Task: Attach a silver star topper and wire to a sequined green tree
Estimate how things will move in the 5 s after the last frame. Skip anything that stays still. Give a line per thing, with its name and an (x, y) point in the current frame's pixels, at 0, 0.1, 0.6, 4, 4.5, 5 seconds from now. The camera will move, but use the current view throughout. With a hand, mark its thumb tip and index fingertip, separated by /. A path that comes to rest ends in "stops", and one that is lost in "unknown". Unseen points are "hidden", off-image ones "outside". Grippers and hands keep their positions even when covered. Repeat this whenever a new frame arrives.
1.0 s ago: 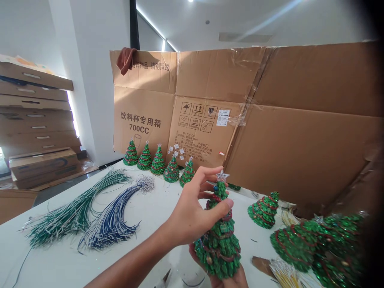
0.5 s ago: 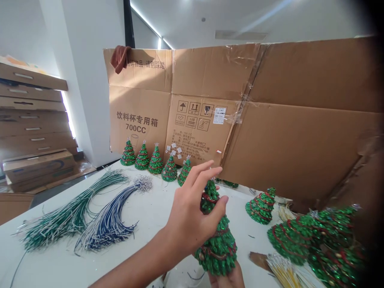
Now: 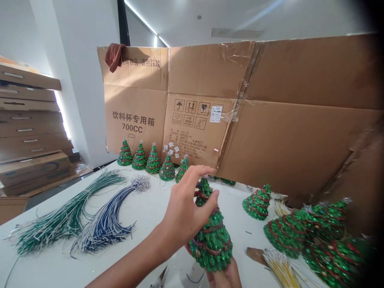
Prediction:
sequined green tree with silver star: (210, 230) (210, 228) (205, 211) (183, 210) stops
thin green wire: hidden hidden hidden hidden (126, 140) (149, 184)
left hand: (215, 192)/(215, 172) (218, 195)/(217, 171) (213, 198)/(210, 161) unknown
right hand: (209, 246)/(207, 237) (209, 246)/(208, 239) (209, 236)/(204, 239) unknown

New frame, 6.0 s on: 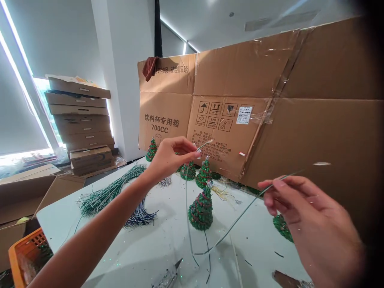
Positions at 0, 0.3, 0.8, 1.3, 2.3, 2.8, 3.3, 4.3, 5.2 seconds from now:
sequined green tree with silver star: (202, 210) (202, 210) (202, 210) (202, 210) (202, 210) (202, 210) (202, 210) (218, 183) (220, 188)
thin green wire: (252, 203) (287, 185) (264, 186) (259, 184) (275, 182) (264, 187) (283, 198) (303, 193) (294, 197)
thin green wire: (187, 192) (170, 202) (169, 216) stops
left hand: (202, 155)/(196, 153) (189, 178)/(185, 178) (217, 180)/(216, 184) (236, 188)/(237, 189) (221, 186)/(222, 192) (219, 186)/(219, 190) (221, 186)/(218, 189) (223, 181)/(218, 171) (235, 190)/(229, 166)
right hand: (272, 177)/(275, 185) (285, 179)/(293, 184) (272, 174)/(277, 179) (275, 172)/(279, 177) (240, 173)/(237, 176) (221, 179)/(225, 183) (224, 178)/(227, 182) (248, 173)/(251, 174) (253, 175)/(254, 173)

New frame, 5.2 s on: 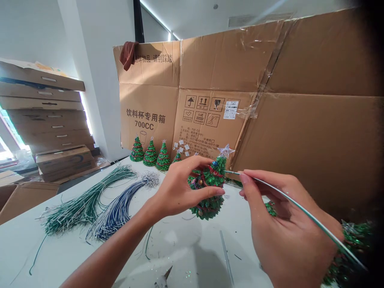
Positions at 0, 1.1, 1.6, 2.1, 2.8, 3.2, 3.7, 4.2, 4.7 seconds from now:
sequined green tree with silver star: (209, 189) (210, 189) (208, 193) (210, 198) (209, 195) (208, 197) (210, 199) stops
thin green wire: (291, 202) (274, 223) (270, 225) (271, 224) (275, 221) (274, 224) (280, 219) (277, 223) (273, 220)
left hand: (226, 193)/(218, 166) (228, 195)/(219, 169) (228, 195)/(218, 170) (228, 197)/(221, 175) (227, 198)/(221, 176) (225, 197)/(220, 176) (228, 199)/(221, 178) (229, 200)/(221, 177) (232, 200)/(222, 178)
right hand: (245, 177)/(246, 174) (236, 180)/(235, 179) (228, 182)/(234, 175) (232, 180)/(231, 184) (234, 182)/(233, 184) (231, 182)/(230, 183) (229, 180)/(232, 177) (231, 182)/(232, 182) (230, 181)/(232, 183)

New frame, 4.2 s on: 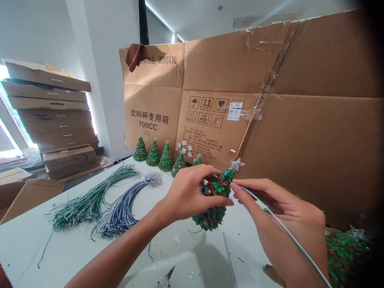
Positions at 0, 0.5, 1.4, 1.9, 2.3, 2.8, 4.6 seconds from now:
thin green wire: (282, 225) (278, 222) (270, 228) (281, 220) (276, 218) (269, 223) (278, 217)

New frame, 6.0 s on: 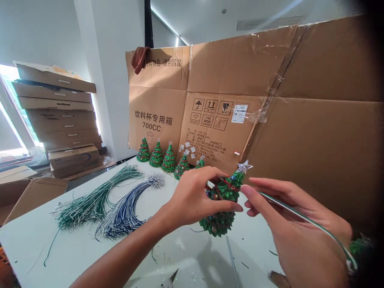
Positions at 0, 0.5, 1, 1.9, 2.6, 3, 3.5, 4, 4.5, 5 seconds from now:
sequined green tree with silver star: (221, 204) (223, 205) (223, 206) (223, 206) (218, 207) (220, 212) (255, 204) (267, 203) stops
thin green wire: (294, 212) (281, 192) (271, 192) (256, 191) (215, 257) (221, 265) (231, 235) (234, 222) (235, 216) (230, 219)
left hand: (246, 207)/(232, 183) (246, 208)/(233, 183) (246, 210)/(233, 184) (245, 209)/(233, 182) (238, 194)/(209, 170) (229, 168)/(214, 174) (220, 163)/(211, 178) (233, 200)/(224, 209) (238, 218)/(232, 219) (243, 219)/(242, 217)

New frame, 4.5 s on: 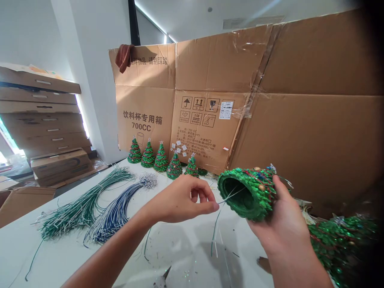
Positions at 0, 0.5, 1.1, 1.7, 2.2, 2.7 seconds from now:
sequined green tree with silver star: (250, 192) (248, 192) (249, 193) (243, 192) (264, 198) (259, 197)
thin green wire: (220, 208) (216, 212) (221, 200) (214, 192) (228, 195) (231, 201)
left hand: (221, 210)/(216, 211) (225, 210)/(225, 209) (219, 202)/(215, 208) (216, 195)/(208, 201) (229, 200)/(214, 206) (228, 212)/(205, 218)
right hand: (267, 169)/(259, 173) (267, 169)/(259, 170) (272, 173)/(261, 167) (264, 172)/(251, 168) (271, 180)/(268, 175) (269, 180)/(269, 175)

